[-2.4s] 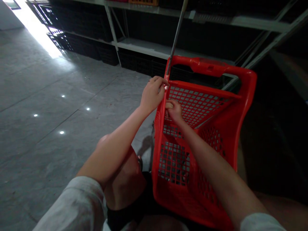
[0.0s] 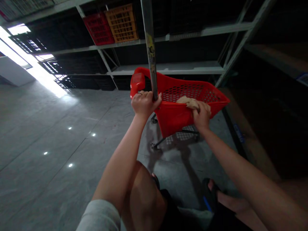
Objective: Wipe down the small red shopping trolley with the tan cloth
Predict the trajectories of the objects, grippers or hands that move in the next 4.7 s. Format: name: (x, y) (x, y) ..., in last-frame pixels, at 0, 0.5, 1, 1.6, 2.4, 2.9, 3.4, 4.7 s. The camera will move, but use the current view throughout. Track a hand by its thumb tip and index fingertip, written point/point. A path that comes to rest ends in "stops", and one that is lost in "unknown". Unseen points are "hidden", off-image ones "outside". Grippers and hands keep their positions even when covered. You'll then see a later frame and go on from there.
small red shopping trolley: (176, 108) (170, 104) (173, 105) (170, 106) (174, 106) stops
tan cloth: (189, 103) (176, 109) (190, 106) (219, 105) (176, 131) (179, 125) (156, 100) (163, 105)
left hand: (160, 94)/(153, 100) (146, 94)/(145, 102) (172, 104)/(179, 98) (171, 107)/(171, 109) (178, 106)/(176, 109) (180, 109)/(181, 109) (148, 96)/(149, 96) (151, 101)/(152, 103)
right hand: (193, 109)/(191, 101) (176, 112)/(178, 107) (184, 117)/(185, 108) (216, 109)/(221, 103) (177, 130)/(176, 127) (179, 125)/(179, 120) (157, 109)/(155, 102) (160, 116)/(155, 113)

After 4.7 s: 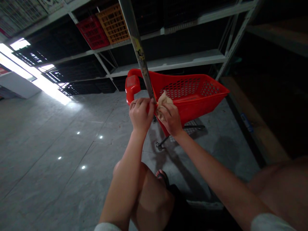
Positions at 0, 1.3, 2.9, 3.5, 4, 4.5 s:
small red shopping trolley: (176, 101) (176, 100) (176, 101) (175, 103) (174, 104) (171, 105)
tan cloth: (164, 103) (168, 118) (213, 109) (203, 117) (194, 123) (225, 96)
left hand: (151, 100)/(152, 102) (150, 99)/(152, 103) (181, 105)/(179, 105) (179, 109)/(179, 108) (181, 110)/(181, 109) (182, 111)/(183, 110)
right hand: (161, 115)/(157, 111) (170, 117)/(168, 110) (222, 105)/(224, 104) unknown

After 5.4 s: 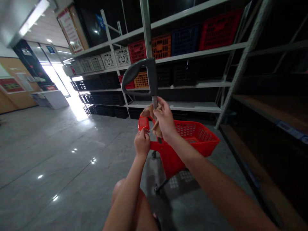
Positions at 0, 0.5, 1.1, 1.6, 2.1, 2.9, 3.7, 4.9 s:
small red shopping trolley: (176, 141) (182, 148) (182, 154) (193, 146) (198, 142) (199, 141) (205, 143) (203, 147)
tan cloth: (152, 119) (178, 150) (207, 148) (239, 151) (236, 139) (248, 137) hidden (260, 170)
left hand: (145, 134)/(149, 133) (163, 143)/(166, 142) (178, 147)/(183, 144) (208, 148)/(208, 140) (179, 135)/(173, 138) (195, 140)/(188, 146) (218, 148)/(211, 155) (208, 151)/(211, 158)
right hand: (154, 109)/(156, 96) (178, 145)/(175, 142) (211, 149)/(209, 140) (245, 157)/(234, 151) (239, 141)/(228, 142) (228, 133)/(219, 134) unknown

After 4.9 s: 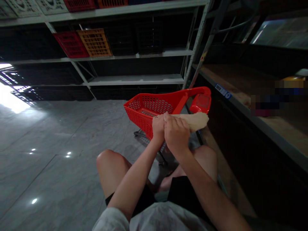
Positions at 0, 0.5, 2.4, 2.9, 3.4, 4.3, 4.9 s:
small red shopping trolley: (161, 114) (164, 119) (164, 120) (158, 117) (160, 117) (167, 117) (169, 116)
tan cloth: (193, 121) (209, 122) (161, 126) (181, 131) (176, 137) (169, 123) (138, 129)
left hand: (165, 116)/(168, 121) (211, 130)/(204, 112) (161, 139)/(165, 137) (187, 141)/(187, 134) (183, 142)/(184, 137) (168, 123)/(165, 122) (135, 125)/(135, 127)
right hand: (167, 122)/(166, 116) (223, 115)/(209, 114) (188, 119)/(194, 125) (179, 117)/(185, 122) (185, 116)/(190, 119) (200, 109)/(203, 111) (207, 104)/(208, 107)

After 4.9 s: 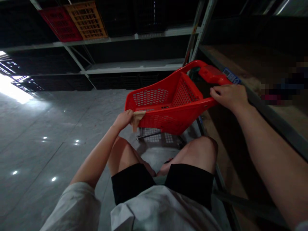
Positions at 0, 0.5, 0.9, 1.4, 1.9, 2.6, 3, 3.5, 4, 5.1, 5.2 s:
small red shopping trolley: (168, 105) (169, 103) (170, 102) (167, 93) (169, 90) (169, 89) (173, 85) (167, 89) (169, 85) stops
tan cloth: (137, 119) (184, 116) (144, 122) (172, 110) (141, 113) (144, 111) (162, 104) (164, 105) (185, 97) (153, 121) (162, 113)
left hand: (134, 115)/(134, 116) (182, 107)/(181, 107) (137, 120)/(142, 115) (170, 116)/(176, 113) (138, 111)/(139, 114) (140, 113)/(144, 116) (159, 95)/(162, 91) (148, 105)/(147, 107) (157, 102)/(155, 107) (153, 95)/(157, 96) (152, 94)/(156, 95)
right hand: (211, 90)/(212, 94) (185, 100)/(186, 104) (189, 97)/(189, 101) (181, 89)/(181, 94) (176, 87)/(177, 91) (177, 87)/(177, 91) (160, 99)/(162, 89) (166, 106)/(166, 102) (185, 98)/(188, 94) (157, 118)/(157, 116) (166, 109)/(167, 106)

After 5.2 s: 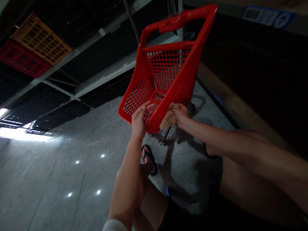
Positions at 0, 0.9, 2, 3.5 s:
small red shopping trolley: (163, 82) (162, 79) (156, 80) (146, 84)
tan cloth: (169, 117) (161, 98) (173, 117) (180, 92)
left hand: (144, 105)/(150, 102) (145, 115)/(147, 119) (157, 118)/(154, 117) (158, 111)/(157, 112)
right hand: (172, 111)/(172, 106) (164, 109)/(163, 106) (171, 120)/(173, 116) (179, 99)/(182, 93)

